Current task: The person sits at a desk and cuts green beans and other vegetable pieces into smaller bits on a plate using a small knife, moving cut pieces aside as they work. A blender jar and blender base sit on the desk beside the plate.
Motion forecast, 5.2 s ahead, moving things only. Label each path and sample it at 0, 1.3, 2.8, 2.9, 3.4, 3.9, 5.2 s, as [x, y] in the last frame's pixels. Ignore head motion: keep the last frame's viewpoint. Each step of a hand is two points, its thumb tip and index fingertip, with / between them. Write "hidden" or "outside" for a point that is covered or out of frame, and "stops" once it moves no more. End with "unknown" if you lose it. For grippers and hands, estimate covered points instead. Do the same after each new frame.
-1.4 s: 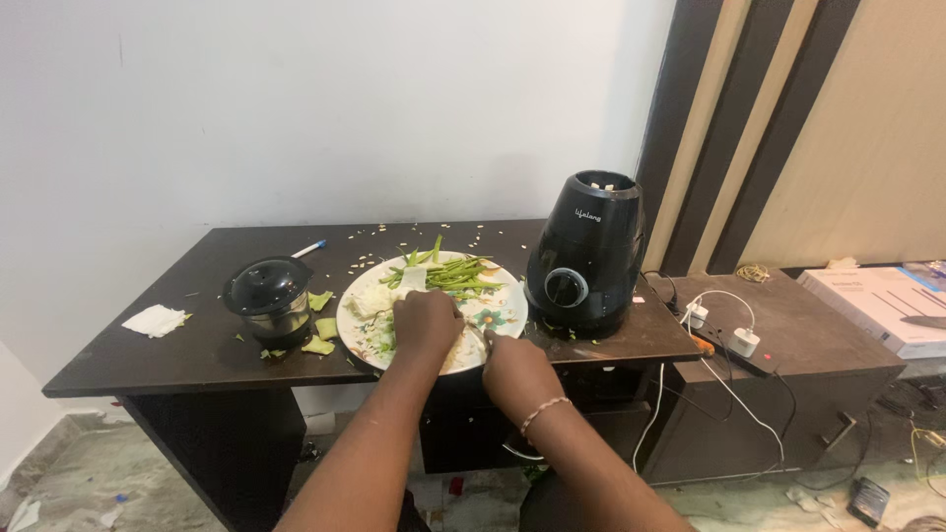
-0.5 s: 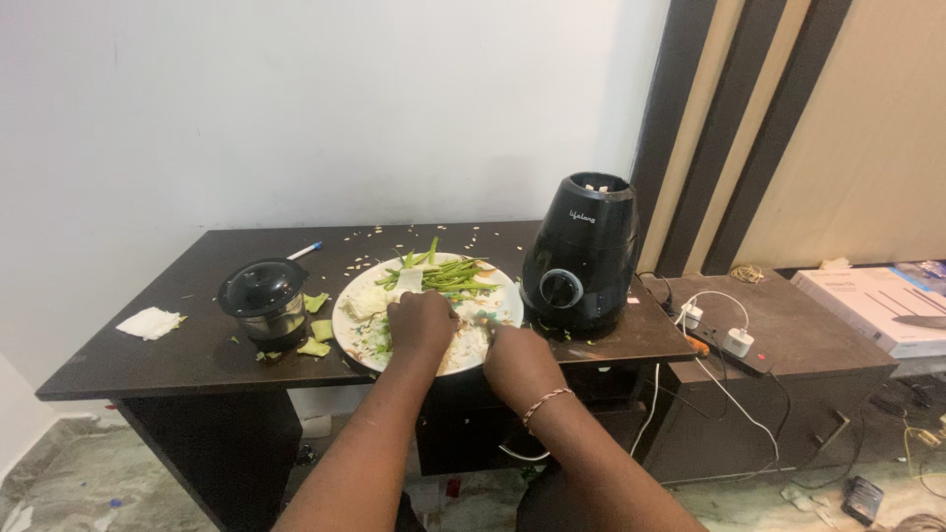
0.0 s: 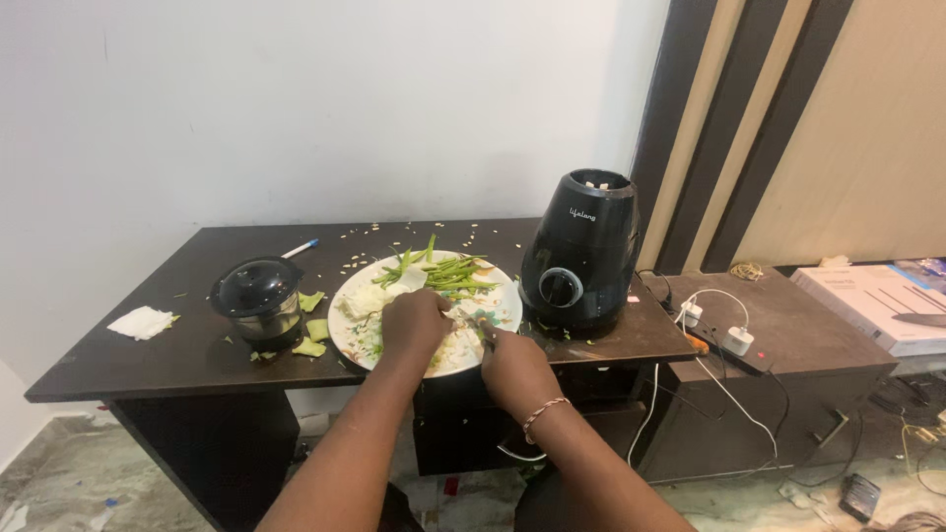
small knife with green handle: [485, 331] [479, 330] [499, 328] [478, 338] [464, 336] [472, 341] [500, 298]
pile of chopped cabbage: [451, 346] [448, 344] [426, 343] [424, 344] [413, 343] [408, 339] [395, 347]
left hand: [454, 324]/[447, 309] [443, 312]/[438, 312] [411, 300]/[403, 296] [399, 302]/[401, 296] [371, 312]/[375, 306] [372, 315]/[372, 311] [361, 311]/[364, 307]
right hand: [487, 345]/[481, 326] [488, 348]/[485, 343] [502, 341]/[492, 318] [482, 347]/[467, 327] [477, 347]/[471, 336] [482, 356]/[479, 345] [514, 312]/[509, 296]

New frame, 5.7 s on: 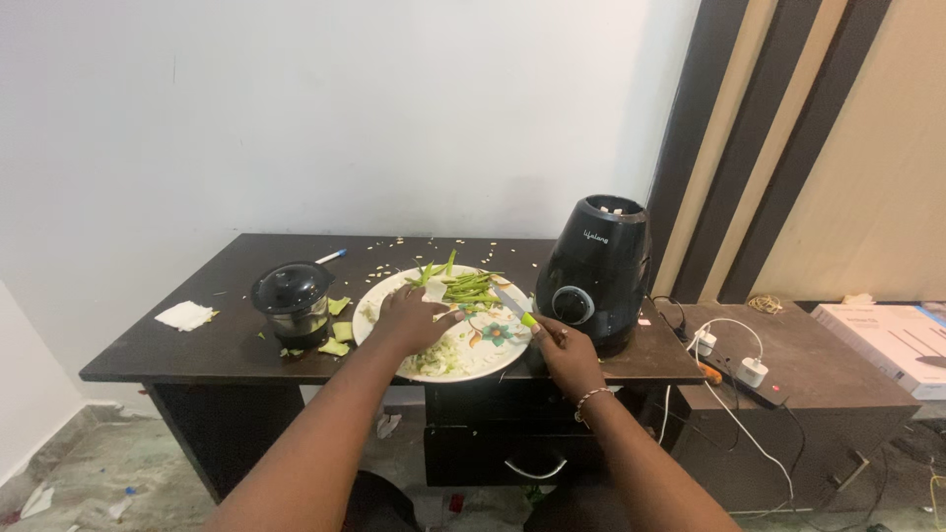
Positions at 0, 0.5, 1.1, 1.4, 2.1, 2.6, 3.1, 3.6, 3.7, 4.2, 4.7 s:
small knife with green handle: [522, 313] [524, 309] [529, 307] [528, 308] [535, 305] [560, 310] [540, 306] [497, 314] [494, 315] [488, 324] [484, 320]
white cabbage leaf piece: [433, 291] [433, 291] [431, 290] [428, 285] [484, 305] [517, 320] [476, 315] stops
left hand: [460, 316]/[445, 310] [415, 316]/[413, 304] [430, 318]/[420, 305] [423, 296]/[416, 298] [476, 292]/[480, 292] [517, 321]/[519, 321] [471, 317]/[475, 306] [464, 317]/[472, 308] [464, 317]/[470, 308] [463, 311]/[463, 304] [457, 306]/[463, 301]
right hand: [535, 329]/[531, 319] [537, 324]/[533, 318] [540, 322]/[535, 318] [540, 323]/[534, 320] [548, 320]/[534, 326] [528, 332]/[529, 313] [551, 327]/[546, 332] [507, 334]/[506, 317] [503, 334]/[502, 318] [501, 348]/[501, 345] [494, 336]/[495, 330]

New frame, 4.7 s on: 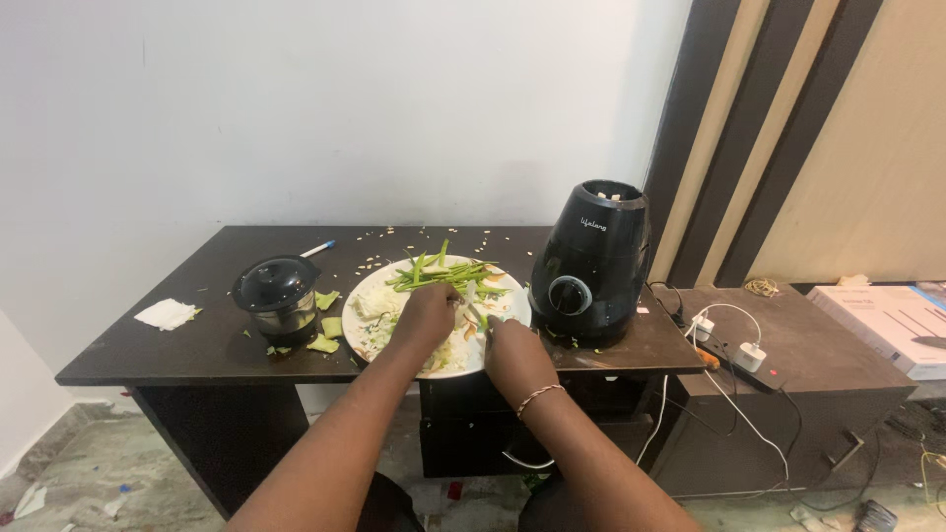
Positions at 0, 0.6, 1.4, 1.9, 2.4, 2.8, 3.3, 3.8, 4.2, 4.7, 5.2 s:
small knife with green handle: [479, 315] [479, 314] [478, 327] [485, 324] [512, 307] [514, 311] [511, 311] [510, 311] [512, 311] [511, 313] [492, 320]
left hand: [451, 300]/[457, 295] [462, 311]/[458, 295] [459, 307]/[457, 291] [420, 304]/[420, 286] [472, 322]/[469, 307] [468, 324]/[462, 323] [467, 323]/[469, 307] [460, 317]/[455, 304] [471, 315]/[465, 300] [469, 317]/[461, 301] [467, 317]/[456, 304]
right hand: [489, 331]/[491, 325] [492, 334]/[492, 330] [495, 347]/[491, 347] [500, 336]/[503, 345] [527, 321]/[524, 316] [527, 324]/[523, 323] [527, 324]/[524, 323] [526, 323]/[520, 324] [527, 323]/[522, 324] [524, 326]/[526, 320] [501, 338]/[499, 314]

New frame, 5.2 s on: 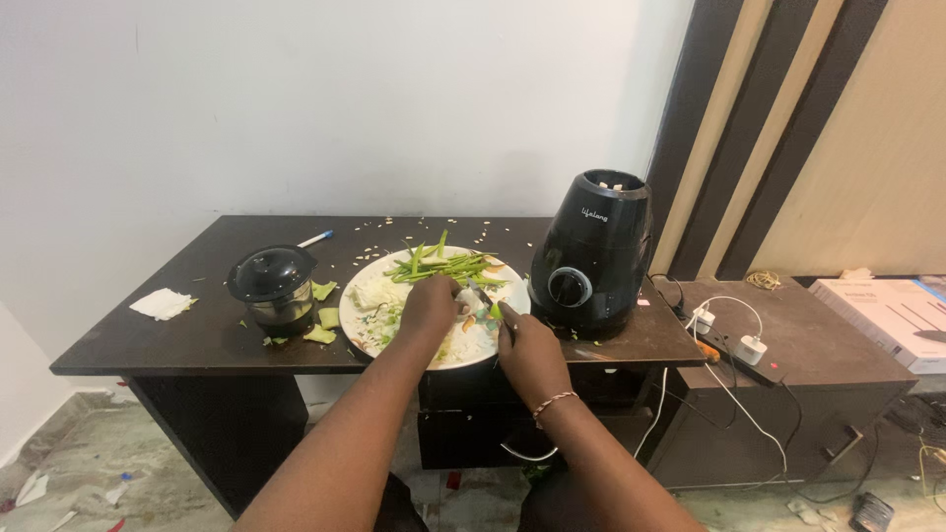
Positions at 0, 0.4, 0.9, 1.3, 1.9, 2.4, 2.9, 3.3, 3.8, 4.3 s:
small knife with green handle: [492, 309] [488, 307] [503, 301] [492, 309] [489, 321] [485, 327] [512, 313] [516, 314] [509, 315] [508, 317]
left hand: [467, 306]/[456, 293] [466, 305]/[456, 293] [472, 302]/[470, 286] [466, 300]/[453, 275] [469, 297]/[457, 274] [462, 296]/[445, 275] [471, 307]/[464, 302] [474, 311]/[472, 309] [480, 318]/[474, 313] [479, 310]/[478, 303]
right hand: [501, 326]/[499, 303] [496, 324]/[497, 305] [512, 322]/[513, 301] [500, 326]/[499, 304] [494, 337]/[495, 324] [496, 344]/[498, 351] [522, 325]/[522, 310] [528, 326]/[527, 314] [517, 331]/[519, 314] [515, 339]/[514, 317]

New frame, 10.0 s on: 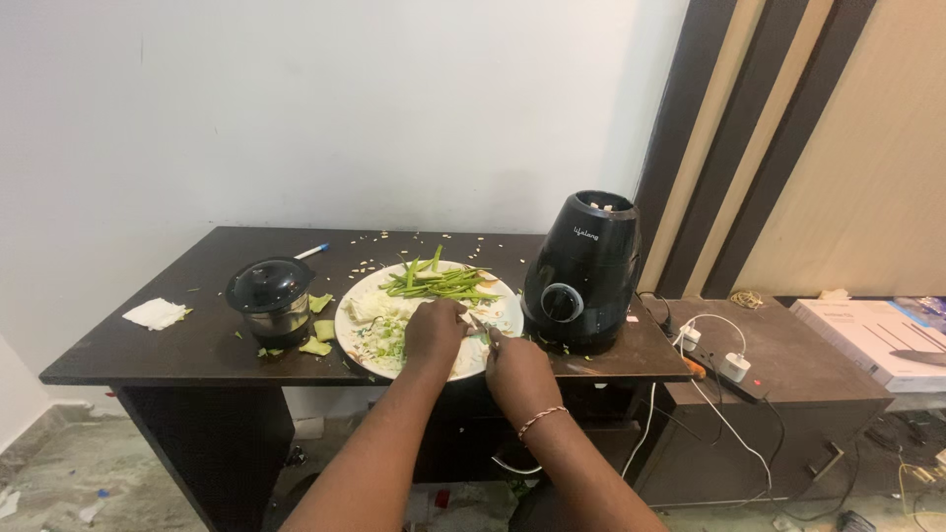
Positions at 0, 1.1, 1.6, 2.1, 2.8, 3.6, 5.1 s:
small knife with green handle: [485, 331] [490, 339] [504, 334] [510, 328] [506, 333] [509, 333] [492, 336]
left hand: [466, 326]/[463, 309] [469, 330]/[461, 319] [470, 328]/[463, 319] [464, 324]/[466, 328] [468, 324]/[483, 318] [465, 322]/[458, 317] [473, 331]/[464, 329]
right hand: [492, 349]/[489, 333] [498, 356]/[495, 346] [510, 349]/[508, 331] [522, 343]/[521, 329] [520, 345]/[516, 334] [520, 343]/[519, 335] [502, 353]/[496, 346]

